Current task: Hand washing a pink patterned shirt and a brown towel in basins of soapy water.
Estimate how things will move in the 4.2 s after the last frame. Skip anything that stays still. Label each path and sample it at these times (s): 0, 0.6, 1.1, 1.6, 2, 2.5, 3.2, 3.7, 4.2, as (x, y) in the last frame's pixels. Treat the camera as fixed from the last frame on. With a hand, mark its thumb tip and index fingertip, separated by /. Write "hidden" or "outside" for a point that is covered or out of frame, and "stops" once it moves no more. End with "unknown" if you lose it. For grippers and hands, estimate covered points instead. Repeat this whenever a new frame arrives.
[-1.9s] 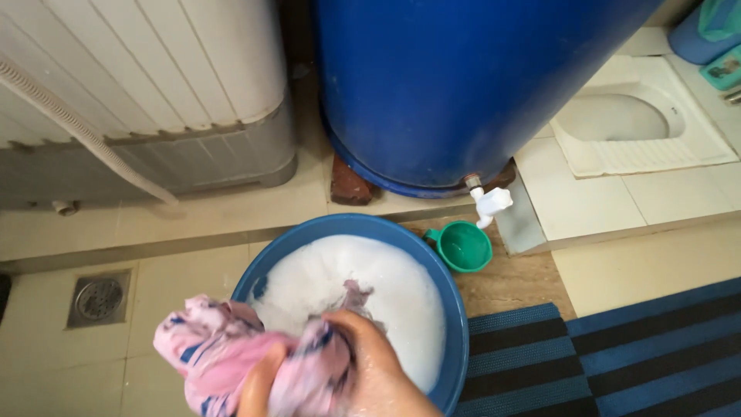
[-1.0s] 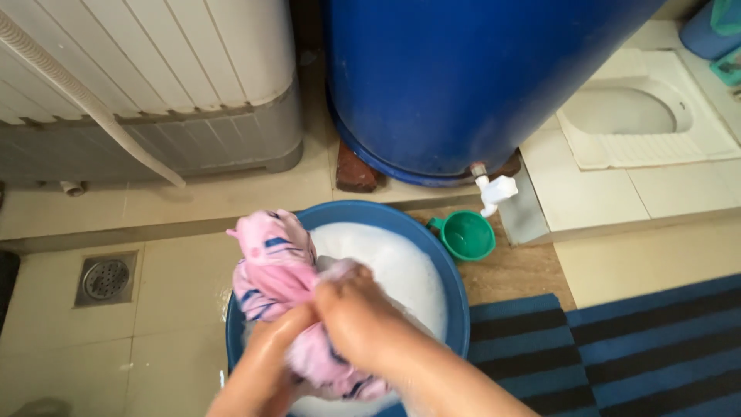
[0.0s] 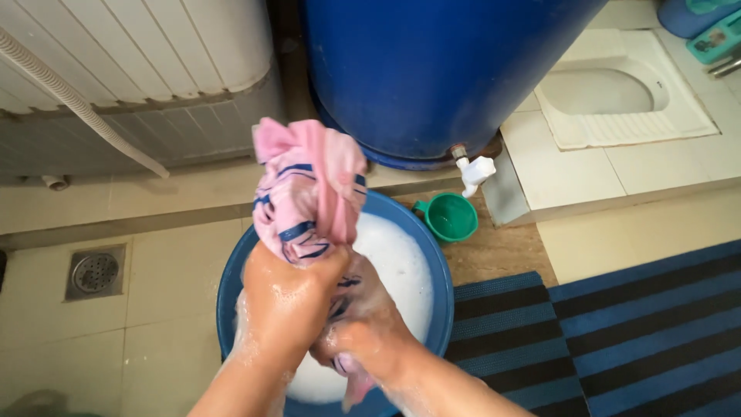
pink shirt with navy stripes: (310, 220) (290, 254) (269, 250) (249, 284) (302, 257) (331, 319) (296, 301) outside outside
left hand: (340, 246)/(323, 233) (299, 245)/(313, 239) (264, 235)/(275, 233) (299, 268)/(298, 268) (323, 276)/(309, 267) (332, 366)/(308, 343) (313, 340)/(307, 309) outside/(123, 393) outside
right hand: (325, 343)/(307, 289) (319, 355)/(305, 297) (318, 336)/(342, 268) (260, 359)/(247, 337) (354, 305)/(342, 244) (361, 316)/(312, 281) (371, 281)/(363, 273) (125, 398)/(140, 367) outside

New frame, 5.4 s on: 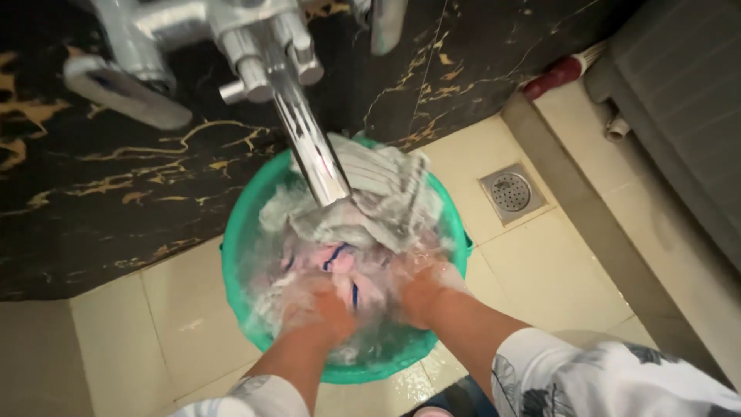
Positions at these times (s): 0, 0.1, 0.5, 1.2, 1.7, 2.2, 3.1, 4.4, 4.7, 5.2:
pink shirt with navy stripes: (345, 272) (337, 269) (360, 278) (331, 247) (357, 258) (349, 251) (333, 239) hidden hidden hidden
pale green floral garment: hidden hidden hidden hidden (359, 323) (340, 242) hidden (315, 234) (338, 230) (340, 244)
off-white striped cloth: (376, 191) (376, 191) (376, 191) (376, 191) (393, 196) (401, 195) (401, 224) hidden hidden hidden
left hand: (362, 319)/(337, 267) (361, 311)/(344, 269) (347, 275)/(349, 280) (363, 331)/(344, 281) (374, 287)/(367, 294) (343, 309)/(319, 222) (346, 285)/(334, 281) (342, 291)/(321, 249) (351, 291)/(334, 269) (349, 275)/(328, 277)
right hand: (392, 318)/(386, 252) (390, 314)/(388, 257) (388, 299)/(398, 277) (399, 320)/(384, 284) (400, 296)/(405, 289) (383, 266)/(398, 229) (359, 270)/(366, 254) (343, 294)/(360, 232) (356, 282)/(358, 243) (367, 283)/(370, 268)

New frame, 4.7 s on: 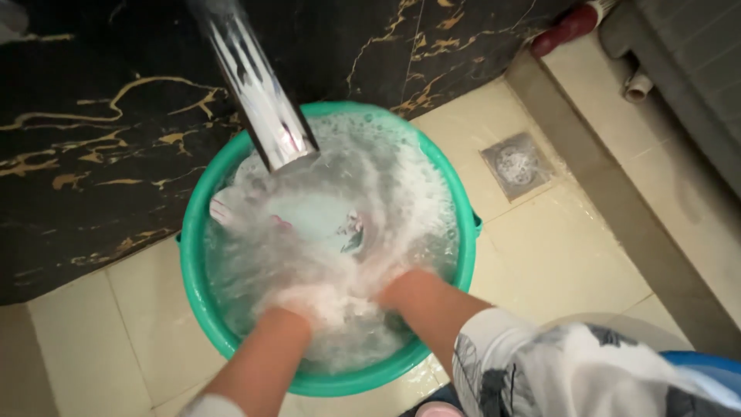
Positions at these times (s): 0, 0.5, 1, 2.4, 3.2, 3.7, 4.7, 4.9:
pale green floral garment: (318, 226) (320, 245) (322, 276) (335, 258) (332, 245) (326, 269) (292, 234) (318, 225)
left hand: (336, 300)/(315, 272) (333, 282)/(309, 282) (331, 284)/(296, 198) (325, 292)/(298, 259) (287, 289)/(163, 259) (269, 314)/(173, 283) (258, 317)/(154, 286) (256, 314)/(155, 285)
right hand: (342, 286)/(343, 239) (355, 287)/(357, 268) (353, 333)/(325, 227) (348, 274)/(355, 232) (349, 301)/(355, 287) (343, 258)/(329, 192) (315, 350)/(311, 241) (340, 324)/(350, 264)

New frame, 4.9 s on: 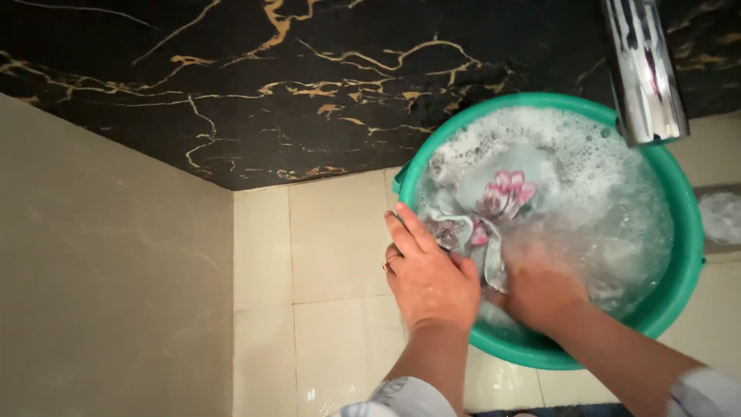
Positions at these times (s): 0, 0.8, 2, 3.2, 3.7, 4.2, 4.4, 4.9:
pale green floral garment: (492, 208) (508, 210) (478, 211) hidden hidden hidden hidden hidden
off-white striped cloth: hidden (491, 186) (514, 165) hidden hidden hidden hidden hidden
left hand: (455, 259)/(394, 211) (447, 251)/(395, 195) (453, 243)/(402, 213) unknown
right hand: (490, 297)/(508, 251) (574, 222)/(558, 225) (502, 273)/(512, 259) unknown

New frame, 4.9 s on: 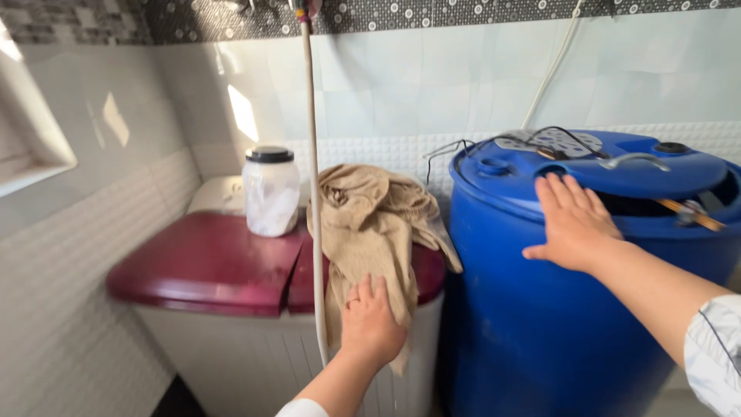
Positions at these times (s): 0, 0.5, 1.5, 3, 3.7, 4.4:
brown speckled towel: (370, 237) (400, 252) (436, 279) outside outside outside
left hand: (400, 326)/(376, 275) (415, 260)/(374, 239) (492, 305)/(469, 309) unknown
right hand: (526, 252)/(537, 180) (562, 268)/(575, 206) (586, 264)/(597, 192) outside outside outside

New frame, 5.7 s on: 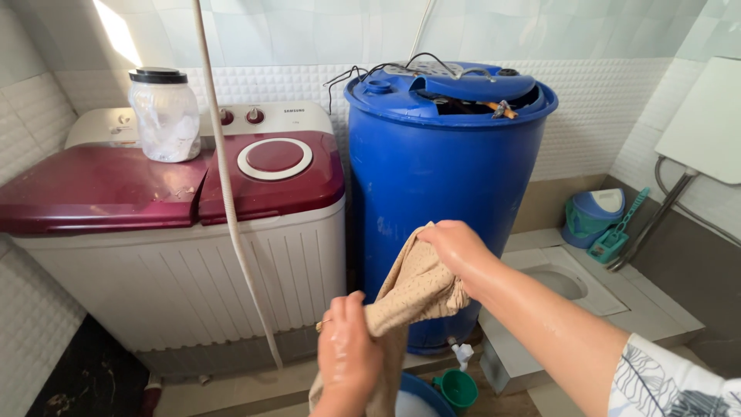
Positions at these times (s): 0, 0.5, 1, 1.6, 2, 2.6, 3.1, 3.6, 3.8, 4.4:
brown speckled towel: (399, 307) (411, 328) (396, 336) (388, 300) (394, 218) (399, 321) (402, 358) outside outside outside
left hand: (376, 327)/(362, 298) (364, 355)/(340, 334) (378, 309)/(380, 290) (395, 344)/(371, 275) (368, 349)/(368, 334) (348, 288)/(362, 281) (385, 337)/(375, 330) outside outside outside
right hand: (423, 232)/(421, 243) (477, 231)/(468, 239) (416, 296)/(413, 285) (404, 254)/(390, 250) (408, 166)/(385, 164) (438, 316)/(447, 303) (431, 358)/(418, 339) outside outside outside

